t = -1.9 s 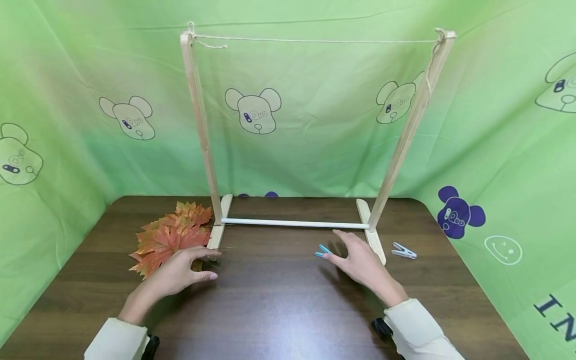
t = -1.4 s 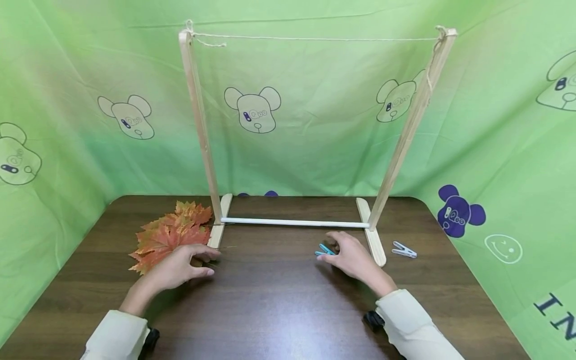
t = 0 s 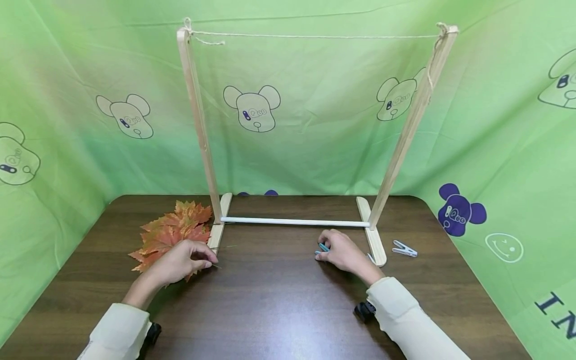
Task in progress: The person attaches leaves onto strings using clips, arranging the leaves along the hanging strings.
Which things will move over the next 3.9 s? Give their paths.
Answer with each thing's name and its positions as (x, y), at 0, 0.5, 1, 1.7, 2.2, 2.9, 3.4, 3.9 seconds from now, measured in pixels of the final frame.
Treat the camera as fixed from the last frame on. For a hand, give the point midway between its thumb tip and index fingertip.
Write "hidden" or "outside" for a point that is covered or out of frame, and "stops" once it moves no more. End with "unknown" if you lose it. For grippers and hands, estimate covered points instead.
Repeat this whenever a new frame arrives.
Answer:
red-orange maple leaf: (169, 240) (169, 240) (164, 240) (157, 243) (166, 249) (195, 250) (212, 229) (232, 206)
turquoise clothespin: (323, 248) (323, 249) (322, 248) (322, 238) (322, 219) (312, 182) (305, 156) (297, 125)
left hand: (229, 263) (229, 264) (230, 259) (232, 249) (240, 235) (258, 205) (266, 176) (272, 142)
right hand: (333, 251) (334, 252) (333, 251) (333, 238) (333, 219) (325, 182) (318, 155) (308, 120)

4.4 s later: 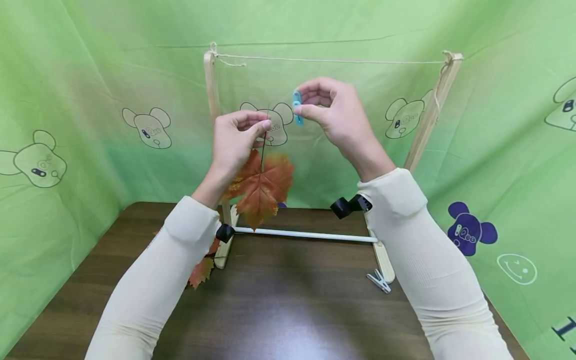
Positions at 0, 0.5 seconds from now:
red-orange maple leaf: (262, 186) (263, 167)
turquoise clothespin: (297, 108) (281, 79)
left hand: (286, 120) (283, 99)
right hand: (308, 104) (294, 73)

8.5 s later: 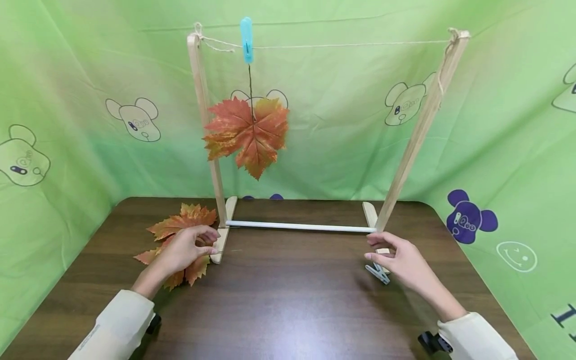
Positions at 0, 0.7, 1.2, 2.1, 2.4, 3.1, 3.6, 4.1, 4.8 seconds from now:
gray clothespin: (378, 273) (378, 273) (377, 270) (372, 267) (372, 267) (370, 266) (367, 258) (364, 251) (360, 242)
left hand: (234, 244) (237, 250) (237, 252) (236, 251) (236, 251) (237, 252) (237, 250) (238, 250) (248, 248)
right hand: (380, 247) (385, 259) (384, 261) (379, 266) (380, 267) (377, 267) (377, 258) (373, 252) (371, 245)

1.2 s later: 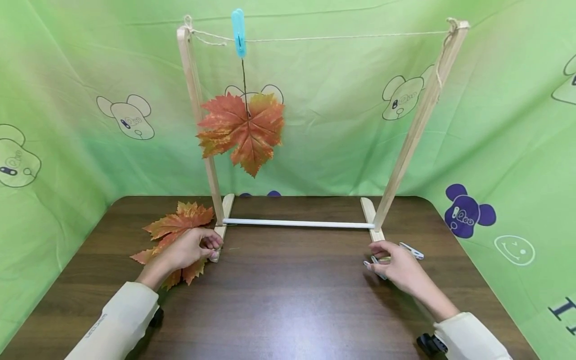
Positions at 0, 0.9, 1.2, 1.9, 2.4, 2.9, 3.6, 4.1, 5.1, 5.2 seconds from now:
red-orange maple leaf: (183, 267) (182, 266) (183, 266) (181, 266) (181, 265) (179, 267) (186, 268) (199, 265) (240, 243) (248, 240)
gray clothespin: (375, 267) (370, 264) (371, 264) (368, 263) (366, 255) (362, 248) (358, 240) (357, 234) (347, 203) (346, 195)
left hand: (234, 250) (234, 249) (234, 249) (234, 251) (235, 249) (235, 249) (245, 247) (255, 244) (282, 218) (286, 213)
right hand: (383, 258) (377, 262) (378, 263) (376, 263) (375, 255) (371, 249) (369, 241) (367, 235) (355, 198) (354, 191)

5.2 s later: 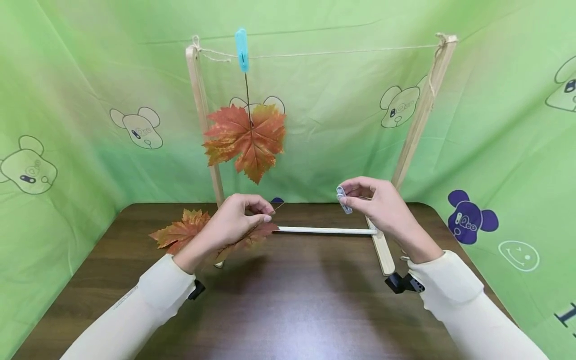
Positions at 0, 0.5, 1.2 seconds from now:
red-orange maple leaf: (248, 239) (258, 244) (291, 225)
gray clothespin: (344, 199) (339, 177) (338, 131)
left hand: (288, 218) (300, 208) (324, 181)
right hand: (354, 196) (351, 174) (349, 126)

